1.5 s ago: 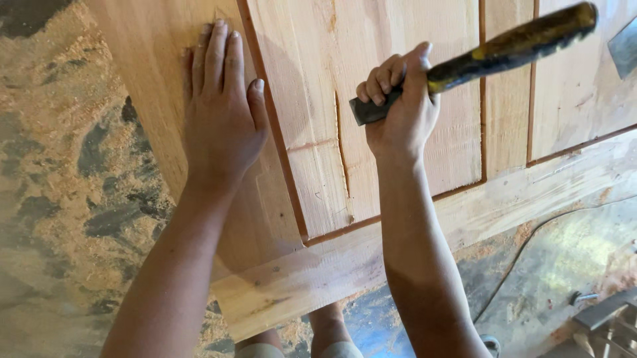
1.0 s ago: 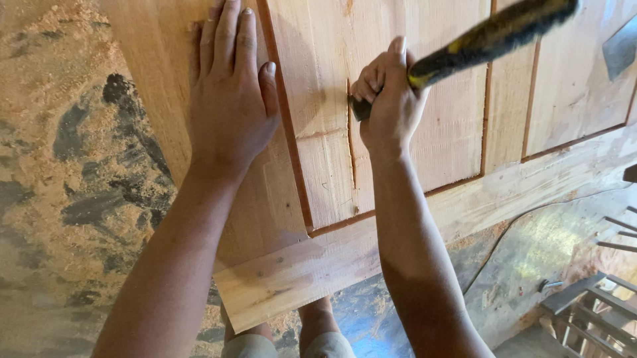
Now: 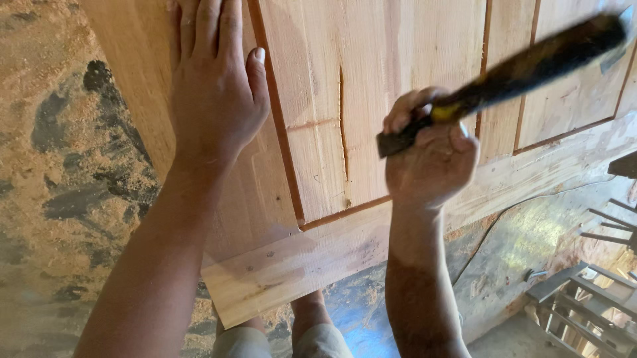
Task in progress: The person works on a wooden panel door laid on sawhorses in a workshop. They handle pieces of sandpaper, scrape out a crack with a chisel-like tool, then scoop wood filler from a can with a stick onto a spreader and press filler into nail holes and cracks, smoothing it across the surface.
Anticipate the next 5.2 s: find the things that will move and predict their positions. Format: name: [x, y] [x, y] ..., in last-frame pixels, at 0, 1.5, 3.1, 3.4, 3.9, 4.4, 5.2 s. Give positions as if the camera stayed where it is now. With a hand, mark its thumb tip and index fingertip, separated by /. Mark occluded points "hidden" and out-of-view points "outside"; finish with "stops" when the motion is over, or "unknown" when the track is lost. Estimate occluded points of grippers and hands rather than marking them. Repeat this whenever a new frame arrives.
chisel with black and yellow handle: [488, 89] [409, 28] [430, 105] [441, 131] [441, 142] [440, 187] [537, 200]
left hand: [258, 46]/outside [254, 47]/[231, 0] unknown
right hand: [452, 120]/[427, 106] [387, 8]/[391, 16] [388, 106]/[393, 106] [387, 130]/[399, 127] [397, 136]/[404, 134] [410, 172]/[416, 170] [526, 204]/[504, 191]

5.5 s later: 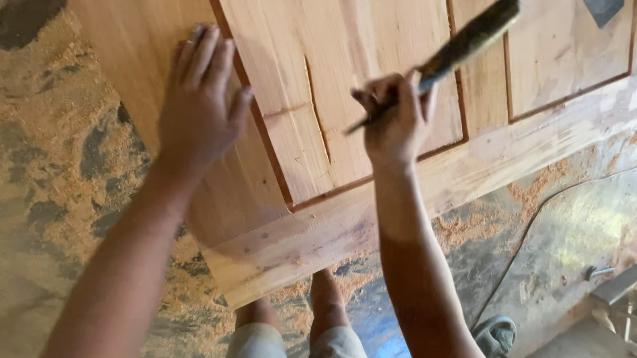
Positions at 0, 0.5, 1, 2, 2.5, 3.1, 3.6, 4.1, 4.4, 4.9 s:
chisel with black and yellow handle: [433, 70] [378, 21] [388, 44] [396, 175] [467, 209] [547, 286] [572, 335] [600, 268] [615, 231] outside
left hand: [257, 89]/[231, 39] [236, 84]/[223, 47] [231, 81]/[222, 47] [225, 86]/[225, 46] [249, 91]/[239, 50] [303, 106]/[284, 44] [362, 249]/[363, 204] [552, 345]/[533, 322] [570, 317]/[552, 301] [557, 178]/[543, 171]
right hand: [417, 71]/[409, 75] [362, 11]/[367, 11] [365, 24]/[351, 47] [383, 139]/[371, 154] [467, 180]/[435, 197] [556, 267]/[528, 267] [531, 305]/[525, 305] outside [541, 334]/[547, 333] [599, 248]/[603, 236]

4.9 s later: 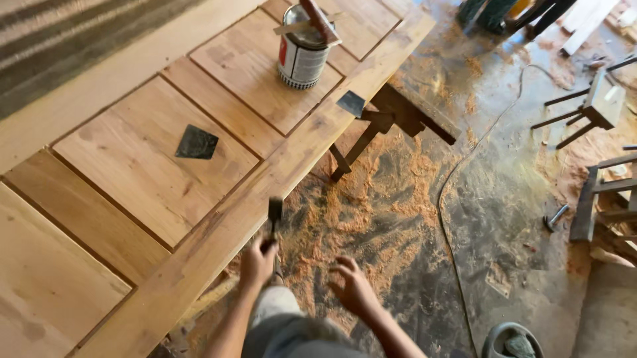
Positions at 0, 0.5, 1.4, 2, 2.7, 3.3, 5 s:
chisel with black and yellow handle: [273, 231] [250, 130] [245, 117] [272, 75] stops
red hardener tube: [317, 19] [317, 19] [323, 1] [364, 56] [358, 30] stops
flat wooden stick: [302, 26] [302, 26] [302, 26] [302, 26] [301, 19] outside [362, 47]
round metal can lid: [307, 27] [307, 27] [307, 27] [307, 27] [307, 27] [304, 45] [342, 20]
left hand: [276, 245]/[272, 243] [252, 149]/[238, 138] [244, 137]/[235, 132] [262, 124]/[251, 123] [280, 86]/[267, 80] [307, 62]/[284, 43] outside
right hand: [327, 284]/[327, 271] [348, 136]/[351, 131] [325, 17]/outside [357, 60]/[362, 63] [317, 28]/[312, 14] [316, 20]/[322, 20] [357, 69]/[359, 70]

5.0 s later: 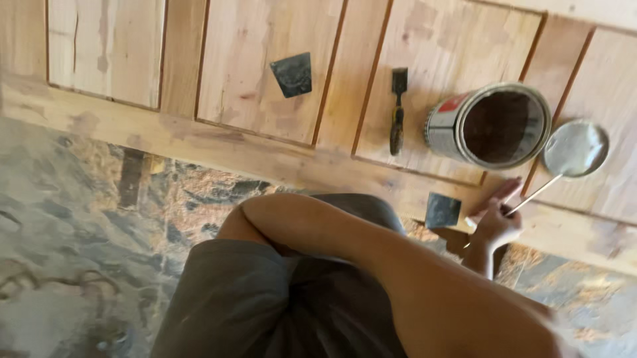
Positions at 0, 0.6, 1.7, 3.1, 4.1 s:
dark flat spreader: [293, 75] [292, 67] hidden [404, 100] [386, 112]
flat wooden stick: [532, 195] [548, 208] [548, 127] [541, 138] [507, 130]
left hand: outside [306, 78]/[267, 76] unknown
right hand: [494, 199]/[495, 202] [507, 219]/[511, 223] [521, 148]/[520, 146] [558, 163]/[554, 157] [530, 145]/[532, 136]

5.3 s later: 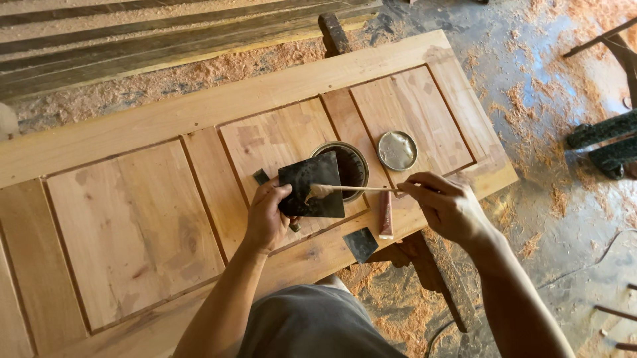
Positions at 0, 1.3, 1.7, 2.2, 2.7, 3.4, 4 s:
dark flat spreader: [313, 186] [272, 201] [266, 188] [315, 180] [329, 175] [327, 168] [326, 161]
flat wooden stick: [358, 188] hidden [364, 152] [397, 168] [386, 167] [400, 158] [392, 173]
left hand: [287, 186]/[298, 187] [252, 205]/[259, 210] [249, 195]/[257, 197] [295, 179]/[300, 186] [301, 173]/[310, 171] [302, 170]/[307, 175] [301, 165]/[305, 171]
right hand: [419, 192]/[404, 187] [337, 168]/[340, 167] [387, 145]/[389, 142] [442, 170]/[440, 165] [435, 174]/[424, 169] [465, 168]/[454, 161] [438, 188]/[428, 180]

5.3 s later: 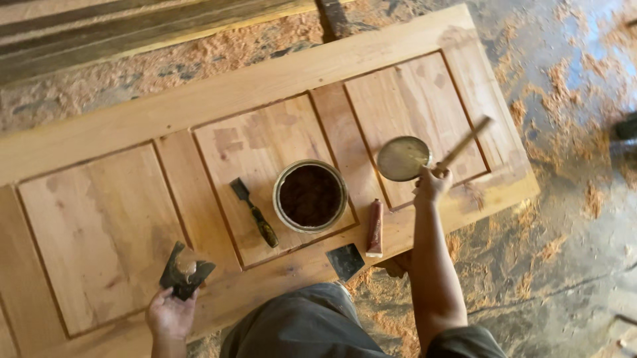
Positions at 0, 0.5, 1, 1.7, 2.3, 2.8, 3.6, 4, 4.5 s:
dark flat spreader: [186, 271] [184, 256] [180, 273] [235, 248] [281, 225] stops
dark flat spreader: [345, 262] [345, 262] [345, 262] [338, 265] [347, 277] [387, 316] [389, 343] outside outside
red hardener tube: [375, 228] [375, 228] [375, 228] [375, 228] [375, 228] [370, 236] [348, 337] outside outside
flat wooden stick: [461, 147] [279, 256] [299, 187] [306, 195] stops
round metal can lid: [403, 158] [317, 198] [301, 201] stops
left hand: [168, 286]/[175, 271] [172, 266]/[177, 254] [171, 276]/[179, 262] [219, 252]/[224, 238] [238, 217]/[251, 217] [375, 233]/[357, 221] [343, 333]/[345, 324] outside/[349, 352] outside
right hand: [422, 165]/[428, 163] [316, 226]/[318, 230] [303, 217]/[314, 210] [343, 265]/[365, 255] [347, 274]/[356, 270] [395, 312]/[391, 307] [395, 336]/[379, 334] outside/[386, 357] outside

